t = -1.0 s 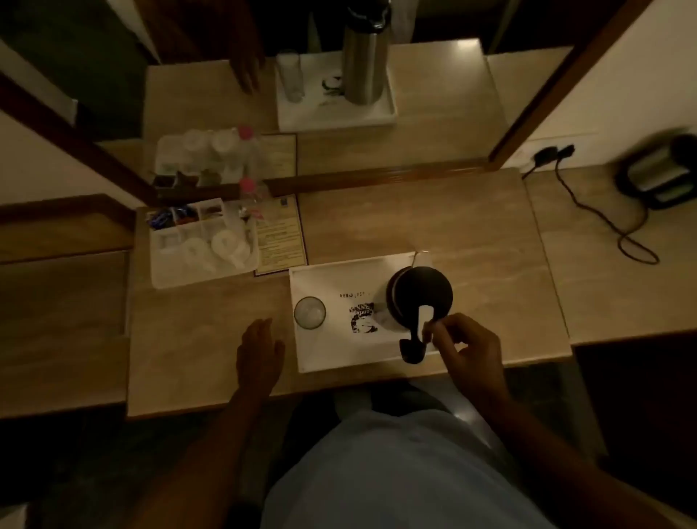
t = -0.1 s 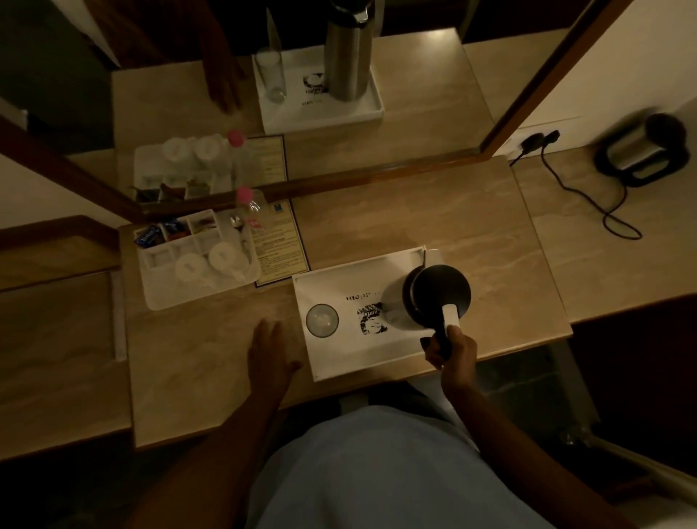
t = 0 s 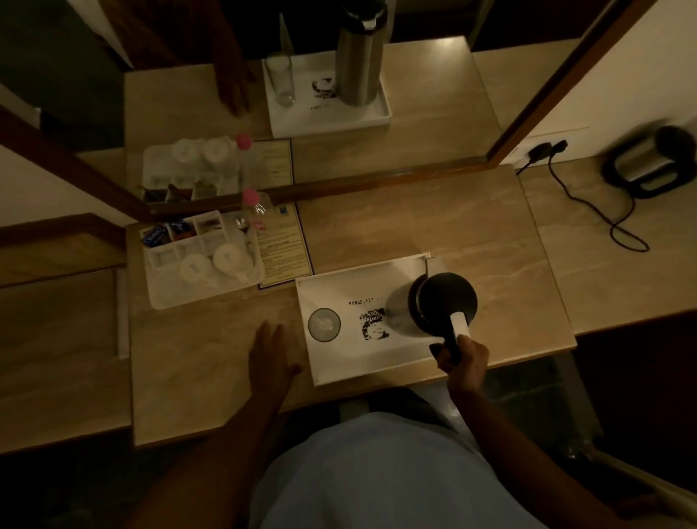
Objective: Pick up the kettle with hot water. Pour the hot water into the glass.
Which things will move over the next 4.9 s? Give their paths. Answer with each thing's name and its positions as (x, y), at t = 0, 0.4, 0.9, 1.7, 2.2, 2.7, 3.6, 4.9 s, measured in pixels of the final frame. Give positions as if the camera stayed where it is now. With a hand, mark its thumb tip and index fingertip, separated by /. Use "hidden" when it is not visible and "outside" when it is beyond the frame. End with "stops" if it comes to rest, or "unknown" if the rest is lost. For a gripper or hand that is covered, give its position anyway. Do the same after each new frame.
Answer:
steel thermos kettle with black lid: (441, 305) (422, 311) (373, 328) (371, 334) (375, 336) (377, 336) (385, 338) (386, 331)
right hand: (456, 334)/(447, 354) (456, 328)/(463, 356) (404, 321)/(423, 345) (378, 316)/(397, 341) (367, 317)/(389, 341) (360, 317)/(382, 341) (358, 316)/(383, 340) (357, 310)/(386, 333)

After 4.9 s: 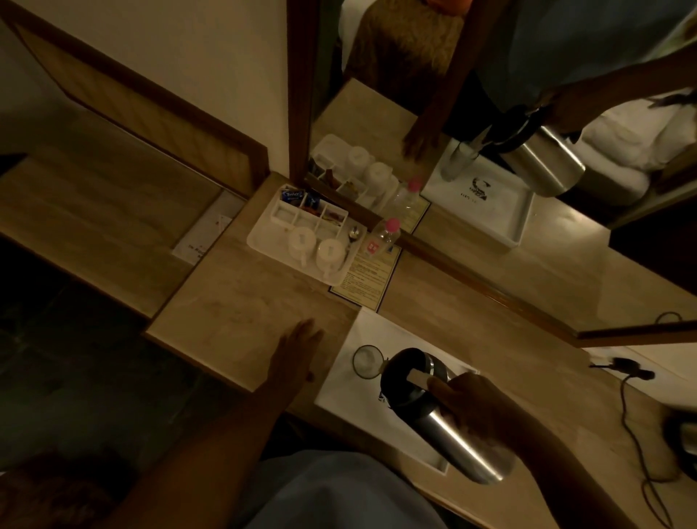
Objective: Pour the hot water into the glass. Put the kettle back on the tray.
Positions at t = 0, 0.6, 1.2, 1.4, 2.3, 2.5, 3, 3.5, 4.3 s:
steel thermos kettle with black lid: (442, 414) (440, 412) (437, 413) (437, 413) (429, 408) (425, 401) (447, 388) (470, 396) (466, 404)
right hand: (430, 378)/(441, 416) (429, 376)/(440, 415) (427, 378)/(437, 415) (426, 377)/(437, 415) (432, 377)/(438, 419) (444, 375)/(444, 428) (458, 444)/(463, 437) (462, 447)/(462, 453) (488, 455)/(456, 454)

